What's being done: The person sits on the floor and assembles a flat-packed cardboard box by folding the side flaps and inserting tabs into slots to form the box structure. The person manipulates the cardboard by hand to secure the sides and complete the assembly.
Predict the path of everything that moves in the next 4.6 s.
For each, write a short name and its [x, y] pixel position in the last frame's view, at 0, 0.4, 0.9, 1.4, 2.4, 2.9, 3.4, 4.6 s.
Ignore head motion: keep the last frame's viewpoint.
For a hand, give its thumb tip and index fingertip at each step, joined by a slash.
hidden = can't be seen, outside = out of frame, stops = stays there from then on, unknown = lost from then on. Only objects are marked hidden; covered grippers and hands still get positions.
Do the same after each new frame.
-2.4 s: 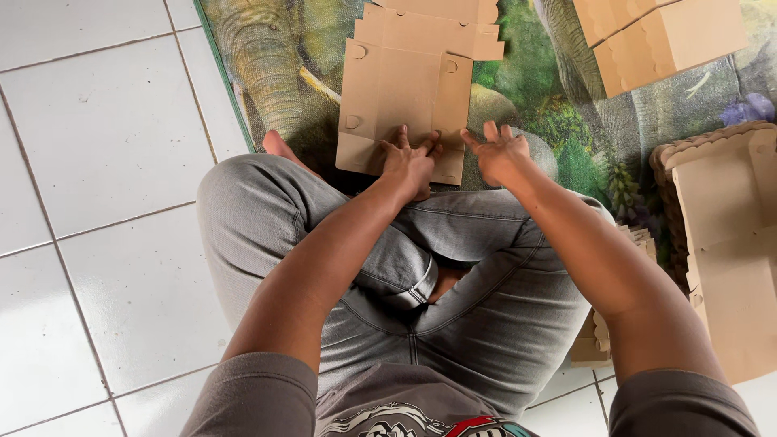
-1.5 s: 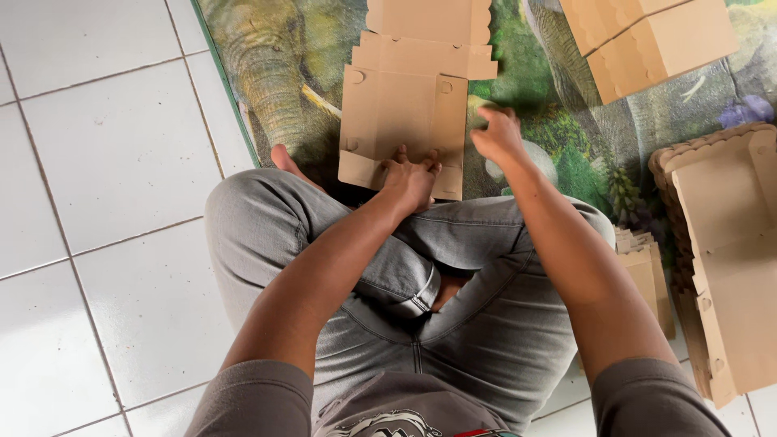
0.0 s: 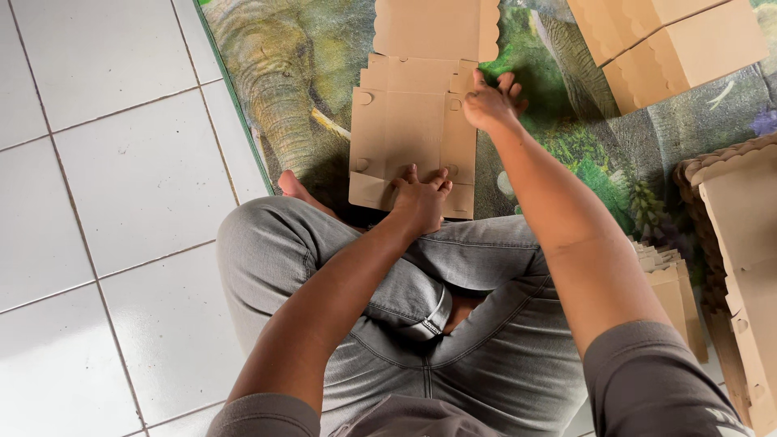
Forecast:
brown cardboard box blank with scalloped lid: [420, 95] [421, 94] [420, 93] [421, 91] [424, 89] [432, 73] stops
left hand: [440, 217]/[449, 182] [441, 220]/[450, 182] [440, 219]/[450, 183] [437, 219]/[447, 185] [438, 210]/[449, 178] [424, 170]/[414, 129] [383, 157]/[373, 152] [393, 202]/[394, 172]
right hand: [475, 100]/[477, 74] [491, 95]/[478, 64] [503, 107]/[476, 78] [503, 129]/[477, 96] [471, 198]/[472, 185] [464, 187]/[457, 130] [465, 185]/[452, 148] [430, 212]/[406, 177]

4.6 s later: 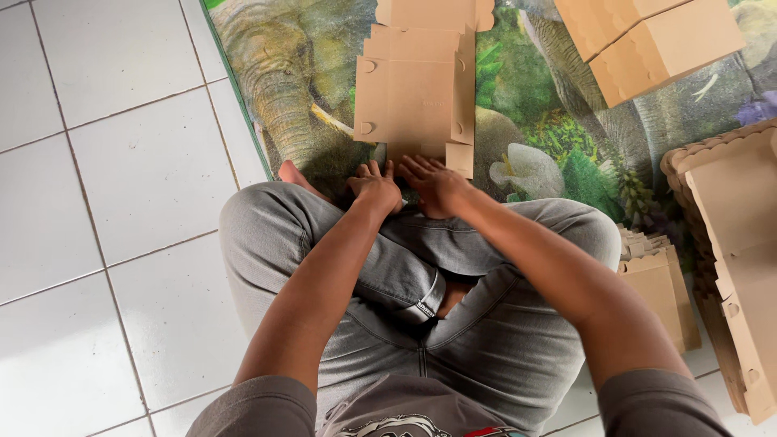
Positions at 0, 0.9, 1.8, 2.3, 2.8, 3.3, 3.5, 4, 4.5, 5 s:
brown cardboard box blank with scalloped lid: [422, 70] [425, 74] [424, 74] [425, 77] [425, 79] [433, 78] [438, 77] [438, 84] stops
left hand: [388, 190]/[389, 162] [383, 179]/[388, 146] [390, 202]/[389, 174] [389, 178]/[389, 151] [405, 162]/[362, 148] [407, 159]/[381, 135] [409, 158]/[399, 137] [397, 159]/[402, 149] [400, 181]/[399, 159] [389, 184]/[394, 151]
right hand: [423, 200]/[400, 167] [417, 206]/[399, 167] [417, 208]/[402, 167] [418, 207]/[401, 167] [418, 201]/[403, 177] [415, 194]/[405, 178] [415, 192]/[408, 179] [421, 176]/[413, 161] [414, 201]/[408, 164] [411, 196]/[406, 157]

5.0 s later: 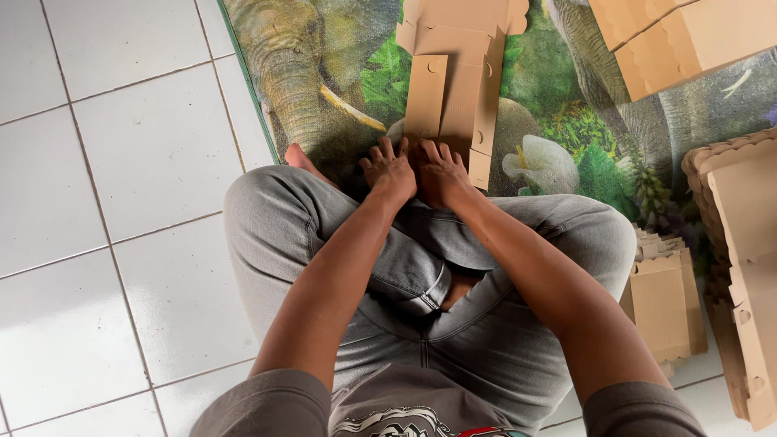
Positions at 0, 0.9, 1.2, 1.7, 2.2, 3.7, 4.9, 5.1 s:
brown cardboard box blank with scalloped lid: [454, 73] [461, 62] [460, 62] [459, 56] stops
left hand: [397, 173]/[403, 139] [402, 129]/[409, 100] [402, 123]/[410, 90] [406, 95]/[416, 64] [404, 105]/[414, 75] [404, 103]/[387, 76] [410, 100]/[419, 56] [412, 91]/[418, 46]
right hand: [419, 187]/[416, 146] [420, 194]/[426, 179] [421, 194]/[427, 182] [419, 197]/[426, 181] [416, 199]/[426, 181] stops

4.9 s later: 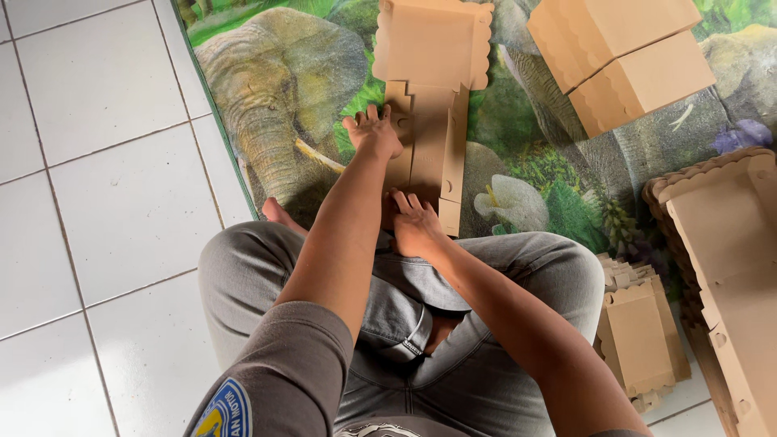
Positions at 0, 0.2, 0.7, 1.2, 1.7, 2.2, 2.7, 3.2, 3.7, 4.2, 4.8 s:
brown cardboard box blank with scalloped lid: [427, 109] [426, 109] [427, 105] [427, 105] [427, 109] [426, 114] [418, 116] [418, 122] stops
left hand: [380, 149]/[386, 108] [381, 141]/[385, 100] [378, 121]/[386, 86] [370, 131]/[385, 93] [366, 151]/[385, 115] [365, 185]/[380, 160] [369, 207]/[373, 206] [390, 203]/[403, 198] [363, 220]/[372, 189] [367, 223]/[384, 187] [392, 200]/[369, 192]
right hand: [396, 244]/[401, 228] [393, 247]/[401, 227] [393, 243]/[399, 226] [393, 243]/[398, 226] [393, 245]/[399, 226] [391, 246]/[391, 218] [389, 233]/[386, 218] [431, 203]/[417, 192] [441, 239]/[445, 187] [441, 228]/[455, 189] [460, 177]/[478, 185]

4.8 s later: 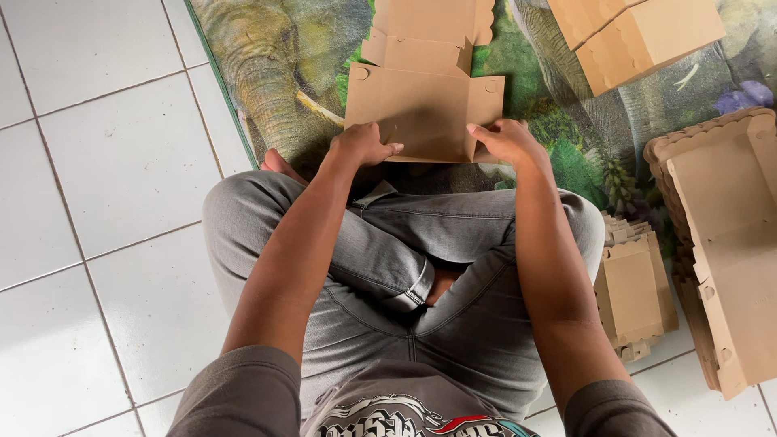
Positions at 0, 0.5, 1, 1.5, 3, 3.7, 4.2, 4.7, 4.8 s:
brown cardboard box blank with scalloped lid: [427, 70] [405, 73] [396, 67] stops
left hand: [399, 149]/[374, 144] [355, 141]/[347, 142] [437, 145]/[429, 134] [432, 147]/[429, 138] [430, 146]/[430, 140] [430, 146]/[430, 140] [428, 146]/[427, 147] [427, 146]/[426, 154] [427, 145]/[425, 154]
right hand: [470, 124]/[486, 135] [450, 126]/[468, 137] [435, 125]/[451, 141] [451, 141]/[466, 128] [437, 146]/[442, 136] [433, 146]/[440, 133] stops

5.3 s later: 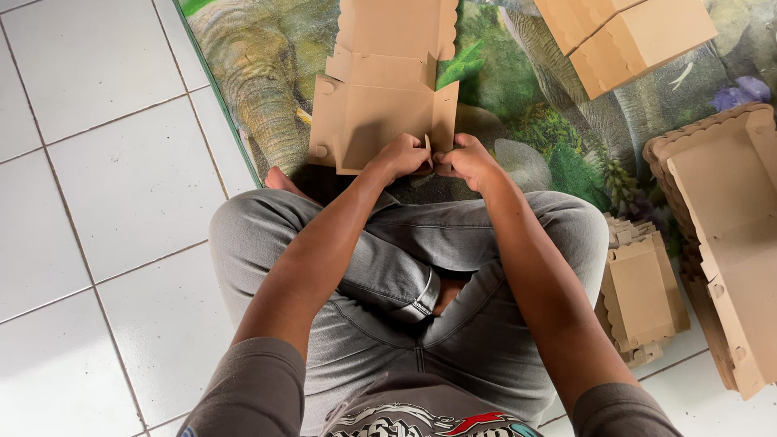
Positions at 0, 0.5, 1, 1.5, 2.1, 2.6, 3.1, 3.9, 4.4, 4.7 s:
brown cardboard box blank with scalloped lid: [388, 83] [389, 81] [388, 81] [388, 81] [388, 83] [389, 80] [390, 81] [420, 82] stops
left hand: [430, 158]/[423, 165] [431, 158]/[426, 166] [434, 159]/[432, 162] [430, 162]/[433, 158] [432, 161]/[434, 154] [433, 159]/[432, 152] [431, 158]/[437, 161] [366, 134]/[347, 112] [369, 177]/[360, 164] [378, 173]/[368, 164]
right hand: [434, 157]/[441, 141] [435, 157]/[441, 141] [434, 154]/[440, 140] [438, 157]/[436, 143] [425, 154]/[429, 143] [435, 154]/[431, 150] [437, 155]/[433, 151] [482, 160]/[496, 140] [391, 185]/[401, 184] [392, 180]/[395, 180]

